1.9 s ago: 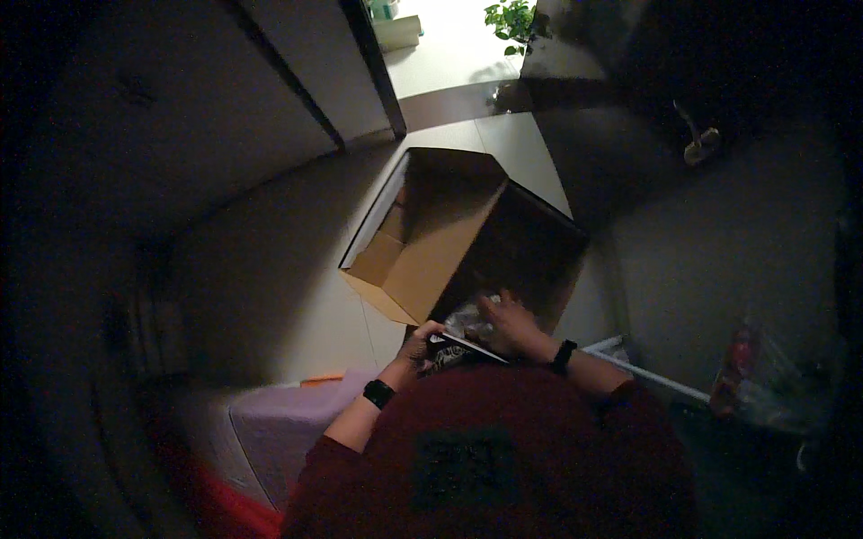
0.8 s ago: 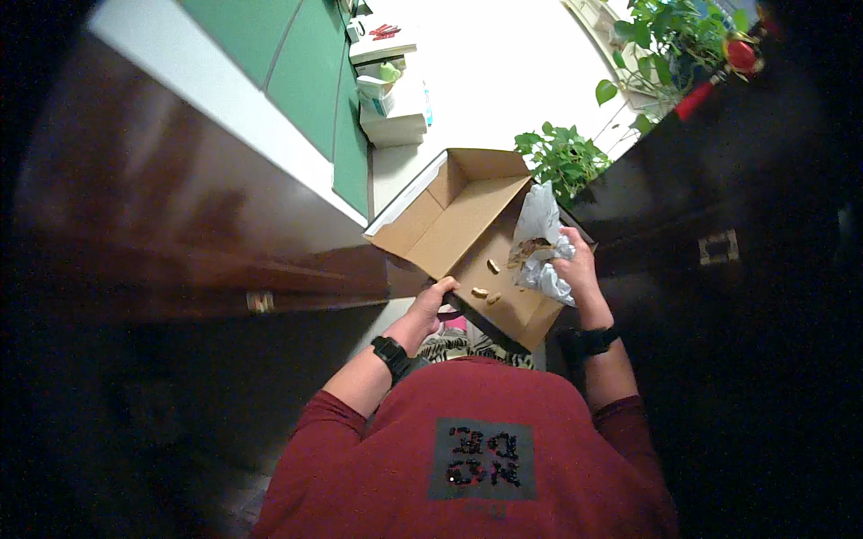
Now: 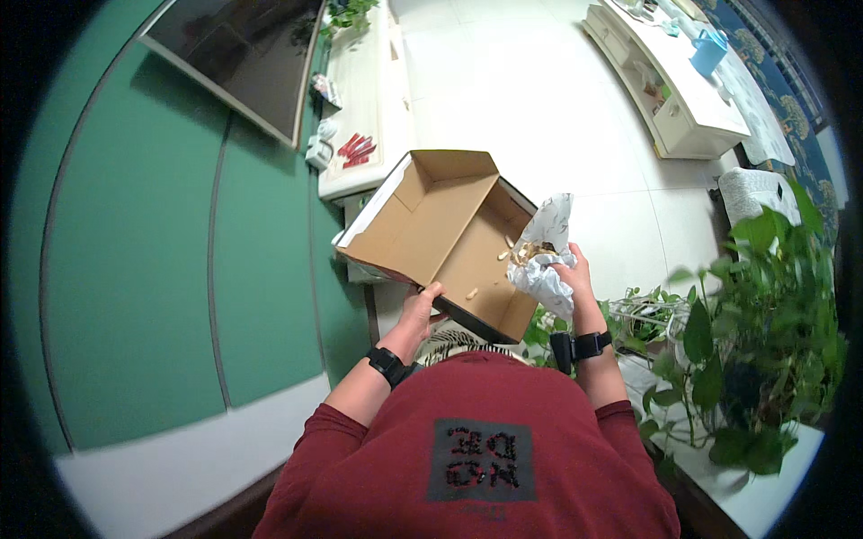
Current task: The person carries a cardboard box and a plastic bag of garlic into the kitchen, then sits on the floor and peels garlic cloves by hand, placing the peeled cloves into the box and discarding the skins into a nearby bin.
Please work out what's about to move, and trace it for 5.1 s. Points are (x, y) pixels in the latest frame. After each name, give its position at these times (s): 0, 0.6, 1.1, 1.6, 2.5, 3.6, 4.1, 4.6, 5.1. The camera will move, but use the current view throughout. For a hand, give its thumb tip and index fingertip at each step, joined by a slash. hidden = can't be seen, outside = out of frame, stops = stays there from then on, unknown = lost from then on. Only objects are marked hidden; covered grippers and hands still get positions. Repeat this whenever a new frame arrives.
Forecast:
cardboard shoebox: (452, 243) (508, 88) (480, 43) outside outside outside outside outside outside
crumpled white wrapping with scraps: (542, 256) (600, 111) (534, 23) outside outside outside outside outside outside
left hand: (437, 284)/(437, 288) (488, 106)/(484, 112) (474, 55)/(476, 61) outside/(471, 5) outside outside outside outside outside
right hand: (546, 260)/(553, 243) (603, 136)/(606, 128) (541, 42)/(542, 39) outside outside outside outside outside outside

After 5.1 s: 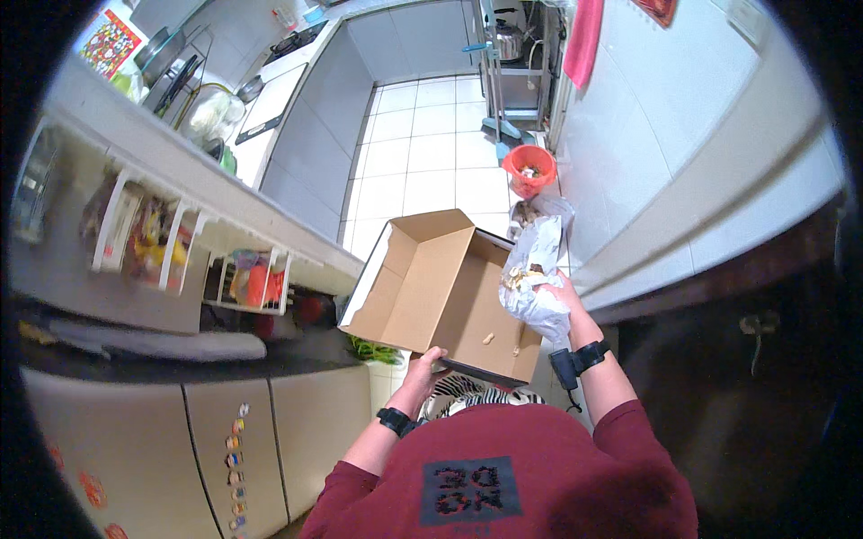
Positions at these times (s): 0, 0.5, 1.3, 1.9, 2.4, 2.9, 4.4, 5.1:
cardboard shoebox: (445, 294) (425, 193) (425, 189) (458, 145) (472, 137) (491, 129) (500, 135) (479, 156)
crumpled white wrapping with scraps: (534, 280) (530, 185) (520, 176) (539, 139) stops
left hand: (440, 351)/(442, 352) (413, 225)/(410, 228) (407, 198)/(410, 193) (413, 120)/(423, 138) (405, 97)/(404, 111) (417, 98)/(424, 97) (431, 96)/(433, 105) (413, 105)/(420, 112)
right hand: (535, 285)/(537, 266) (533, 191)/(537, 187) (523, 179)/(535, 192) (511, 171)/(513, 167) (525, 167)/(525, 164) (547, 151)/(544, 141) (563, 142)/(561, 145) (545, 186)/(545, 191)

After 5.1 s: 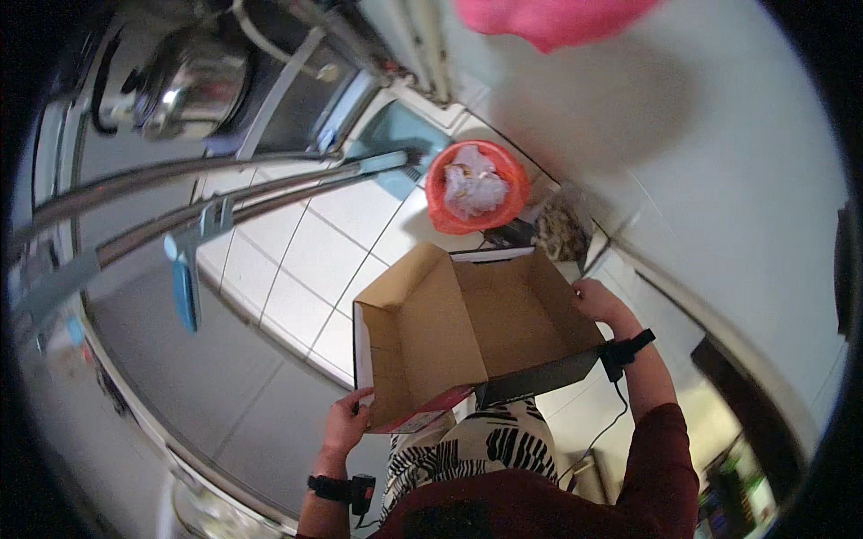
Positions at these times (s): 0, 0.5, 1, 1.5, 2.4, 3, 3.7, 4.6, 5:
cardboard shoebox: (472, 334) (542, 371) (595, 376) (597, 344) stops
plastic bag of garlic: (556, 226) (556, 226) (556, 226) (556, 226) (541, 243) (514, 269) (525, 278) stops
left hand: (365, 407)/(372, 391) (403, 377)/(409, 357) (476, 375)/(483, 362) (490, 300)/(503, 296) (494, 278)/(491, 271) (469, 293)/(470, 286) (527, 312)/(518, 300) (532, 290)/(531, 290) (526, 296)/(521, 292)
right hand: (575, 303)/(573, 296) (551, 452)/(549, 450) (559, 376)/(557, 380) (572, 365)/(573, 361) (524, 303)/(525, 304) (514, 270)/(517, 261) (532, 302)/(535, 291) (533, 296)/(535, 286) (519, 299)/(533, 284)

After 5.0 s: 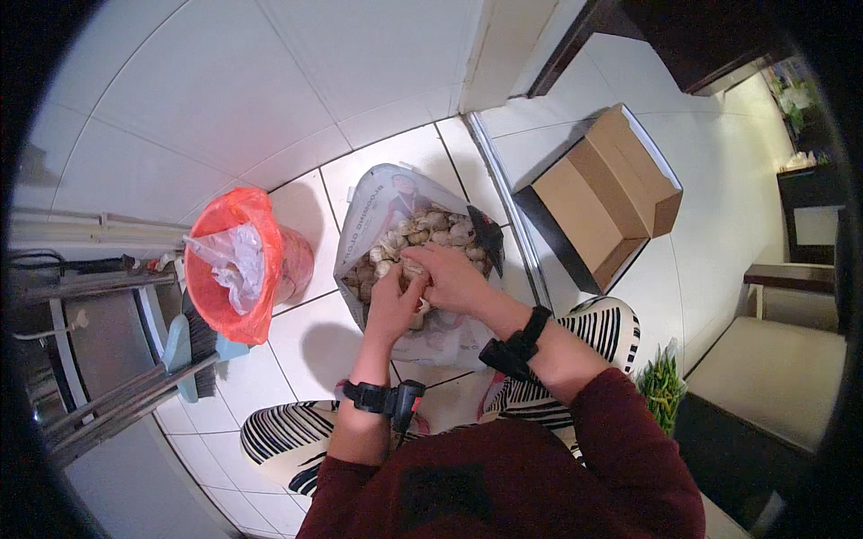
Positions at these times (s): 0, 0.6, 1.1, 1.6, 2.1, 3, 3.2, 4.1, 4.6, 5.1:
garlic bulb: (413, 269) (423, 277) (425, 249) (410, 256) (406, 265) (404, 268) (410, 270) (407, 268) (413, 265) (423, 248)
left hand: (418, 272)/(417, 275) (426, 280)/(416, 288) (403, 270)/(402, 276) (391, 255)/(407, 266) (392, 258)/(403, 270) (403, 258)/(408, 266) (394, 257)/(399, 272) (392, 263)/(403, 263) (399, 257)/(407, 271) (403, 258)/(392, 254)
right hand: (421, 284)/(408, 251) (434, 288)/(422, 271) (418, 266)/(410, 238) (414, 256)/(401, 239) (412, 266)/(403, 249) (411, 276)/(399, 254) (410, 290)/(405, 261) (411, 284)/(395, 254) (407, 276)/(397, 252) (421, 258)/(416, 230)

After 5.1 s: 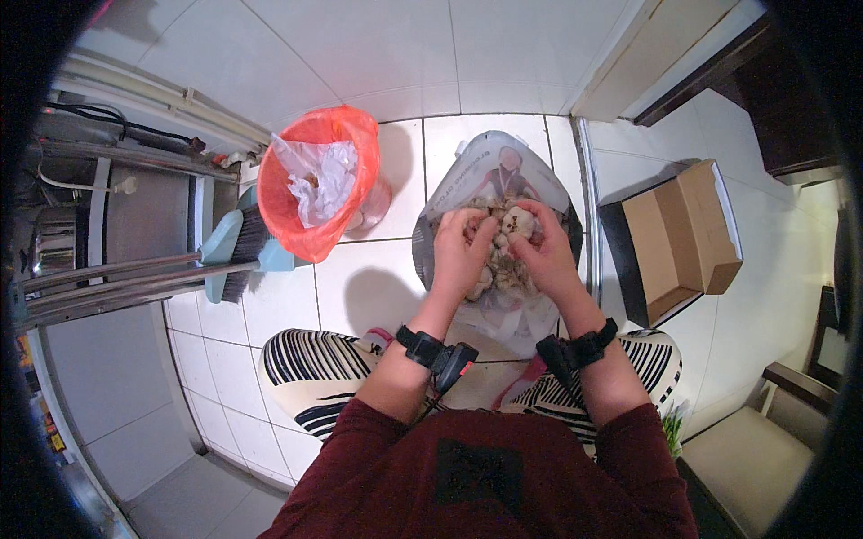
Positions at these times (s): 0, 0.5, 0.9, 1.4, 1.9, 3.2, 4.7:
garlic bulb: (518, 224) (510, 226) (503, 241) (472, 237) hidden (493, 231) (508, 237)
left hand: (493, 227)/(483, 220) (473, 212)/(486, 214) (508, 241)/(497, 234) (463, 217)/(476, 234) (476, 232)/(477, 231) (501, 228)/(509, 233) (492, 225)/(488, 226)
right hand: (513, 232)/(516, 204) (516, 235)/(510, 208) (504, 256)/(496, 229) (479, 240)/(472, 223) (471, 250)/(464, 235) (500, 237)/(497, 212) (504, 248)/(501, 225)

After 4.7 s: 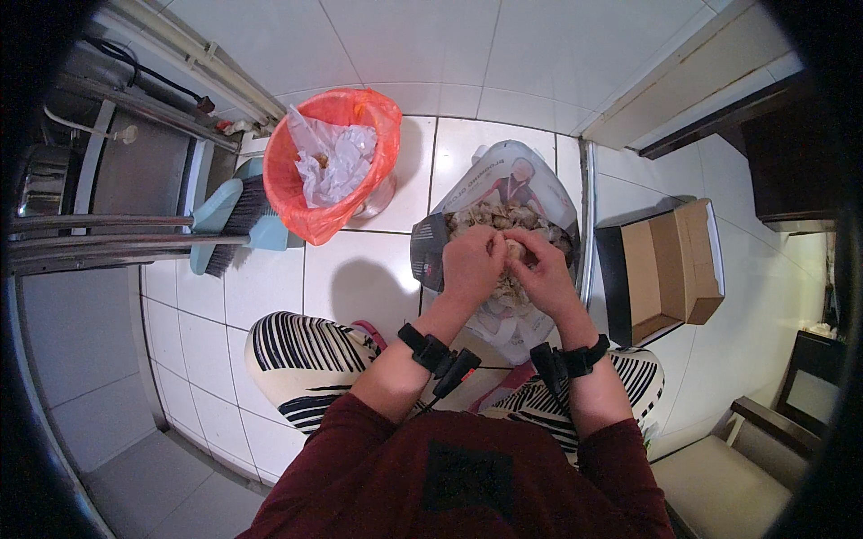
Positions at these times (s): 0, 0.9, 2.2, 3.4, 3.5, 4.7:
cardboard shoebox: (659, 271) (659, 271) (650, 267) (635, 265) stops
left hand: (499, 236)/(493, 237) (494, 222)/(491, 224) (627, 265)/(625, 271) (517, 269)/(510, 263) (517, 268)/(511, 262) (499, 257)/(500, 261)
right hand: (509, 260)/(508, 237) (517, 248)/(523, 223) (510, 308)/(507, 289) (509, 279)/(508, 249) (510, 279)/(509, 249) (502, 275)/(510, 266)

